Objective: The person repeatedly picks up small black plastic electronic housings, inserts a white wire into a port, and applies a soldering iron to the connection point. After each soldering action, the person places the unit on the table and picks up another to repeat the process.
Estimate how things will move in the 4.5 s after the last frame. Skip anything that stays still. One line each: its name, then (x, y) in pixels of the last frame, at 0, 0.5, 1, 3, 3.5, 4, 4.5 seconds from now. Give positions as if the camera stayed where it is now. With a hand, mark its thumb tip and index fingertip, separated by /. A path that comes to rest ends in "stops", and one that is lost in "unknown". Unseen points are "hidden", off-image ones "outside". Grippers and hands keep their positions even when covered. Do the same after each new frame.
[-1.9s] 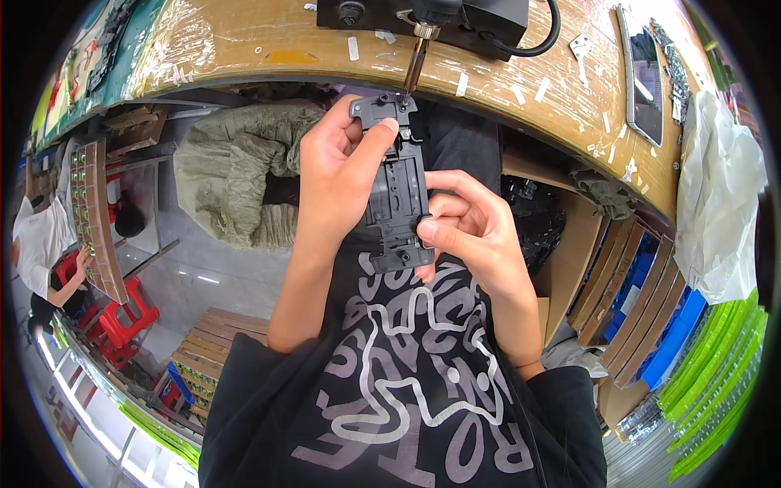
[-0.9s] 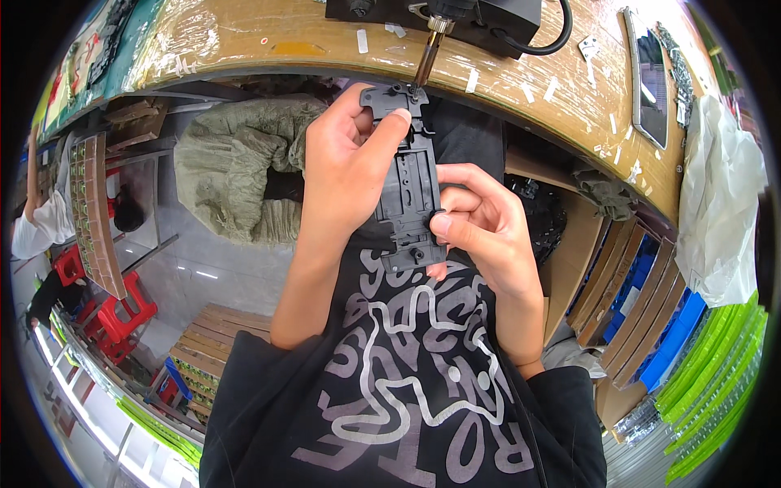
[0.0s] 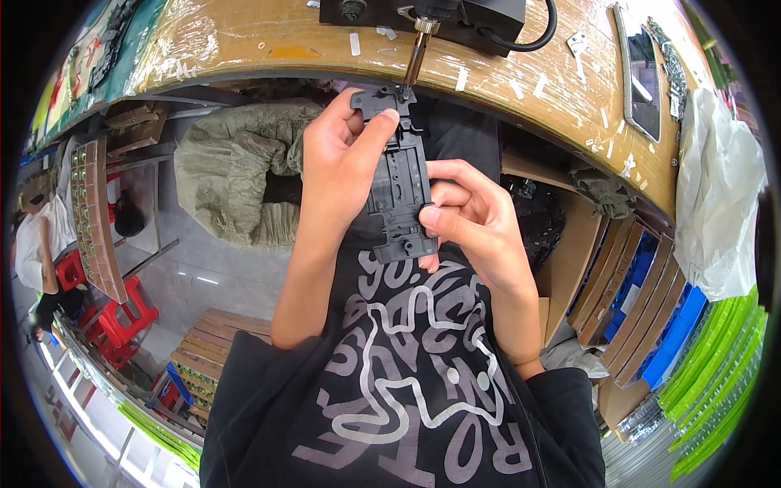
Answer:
black plastic housing: (398, 177) (411, 181) (522, 213) hidden hidden hidden hidden
black plastic housing: hidden hidden hidden (397, 195) (420, 224) (425, 237) (422, 249)
left hand: (392, 115)/(394, 103) (403, 124)/(398, 114) outside (438, 223)/(405, 179) (457, 240)/(417, 225) (461, 248)/(420, 245) (458, 259)/(426, 232)
right hand: (424, 215)/(418, 178) (437, 221)/(435, 187) (522, 223)/(529, 224) (519, 204)/(531, 199) (523, 201)/(541, 181) (523, 201)/(554, 157) (520, 206)/(517, 185)

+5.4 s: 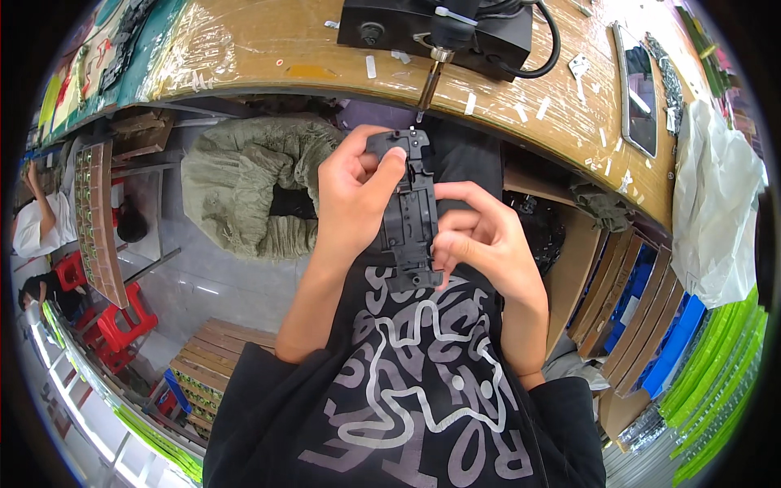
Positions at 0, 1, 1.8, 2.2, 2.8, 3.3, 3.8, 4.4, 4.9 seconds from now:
black plastic housing: (409, 211) (411, 206) (408, 203) (408, 200) (408, 196) (405, 194) (404, 193) (538, 217) hidden
left hand: (402, 151)/(402, 139) (407, 143)/(406, 133) (401, 138)/(404, 127) (400, 135)/(403, 124) (401, 130)/(404, 119) (397, 127)/(400, 115) (398, 123)/(400, 112) (256, 36)/(251, 39) outside
right hand: (439, 233)/(434, 192) (439, 230)/(434, 188) (437, 225)/(433, 183) (436, 221)/(429, 181) (437, 217)/(430, 178) (436, 216)/(429, 176) (435, 213)/(427, 174) (544, 224)/(549, 219) (597, 233)/(601, 222)

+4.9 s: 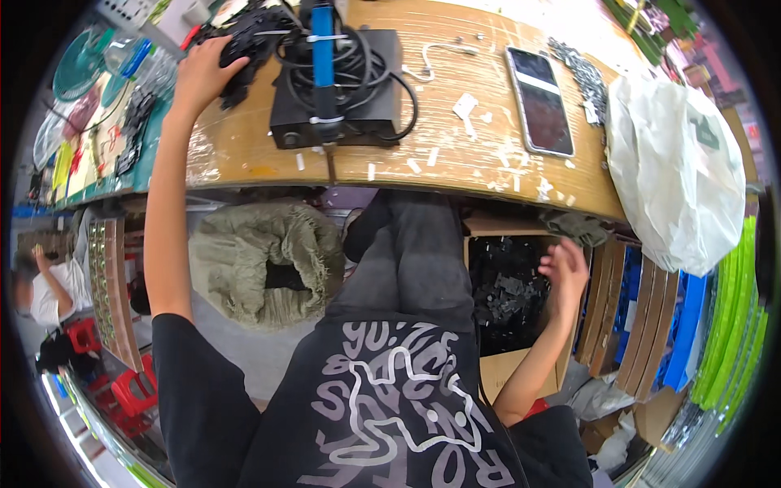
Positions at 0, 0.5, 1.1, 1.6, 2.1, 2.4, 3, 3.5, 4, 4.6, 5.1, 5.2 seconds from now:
black plastic housing: (234, 59) (203, 54) (234, 236) (316, 265) (389, 265) (375, 279) (349, 277) (351, 288) (349, 291) (354, 299) (353, 305) (355, 308)
small silver metal piece: hidden hidden hidden hidden (518, 133) (441, 242) (424, 253) (420, 254) (420, 258) (428, 268) (430, 277) (434, 280)
left hand: (240, 57)/(227, 35) (219, 63)/(195, 45) (240, 255)/(240, 218) (344, 293)/(310, 252) (404, 288)/(379, 259) (400, 274)/(385, 256) (375, 275)/(354, 271) (378, 287)/(352, 288) (376, 290)/(353, 290) (382, 300)/(355, 299) (380, 313)/(350, 311) (386, 319)/(352, 313)
right hand: (558, 250)/(563, 239) (578, 89)/(575, 73) (551, 59)/(557, 59) (561, 60)/(561, 54) (526, 131)/(524, 120) (448, 246)/(453, 230) (427, 261)/(445, 244) (422, 259)/(442, 252) (420, 262)/(442, 261) (427, 273)/(451, 275) (427, 282)/(455, 281) (433, 287)/(461, 285)

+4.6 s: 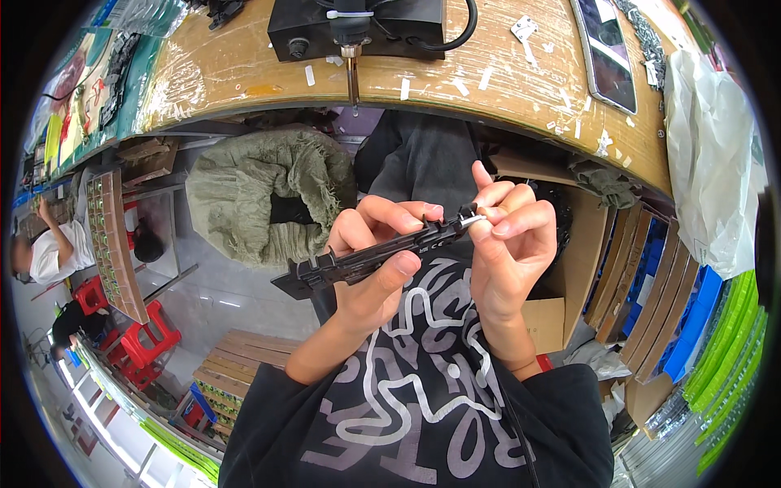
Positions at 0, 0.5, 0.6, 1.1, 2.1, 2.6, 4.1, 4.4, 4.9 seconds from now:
black plastic housing: (376, 256) (376, 266) (379, 271) (379, 272) (379, 270) (368, 244) (369, 192) (367, 191) (367, 185)
small silver metal piece: (472, 220) (476, 233) (482, 237) (479, 236) (450, 214) (404, 184) hidden hidden hidden
left hand: (415, 259)/(378, 255) (412, 280)/(371, 272) (420, 288)/(374, 277) (421, 290)/(374, 274) (380, 216)/(417, 214) (379, 195)/(402, 179) (364, 150)/(362, 141) (361, 148)/(361, 139) (361, 143)/(360, 133)
right hand: (470, 226)/(502, 231) (472, 239)/(507, 242) (479, 245)/(515, 247) (476, 241)/(512, 244) (455, 211)/(449, 197) (416, 171)/(404, 154) (390, 218)/(396, 184) (390, 217)/(393, 181) unknown

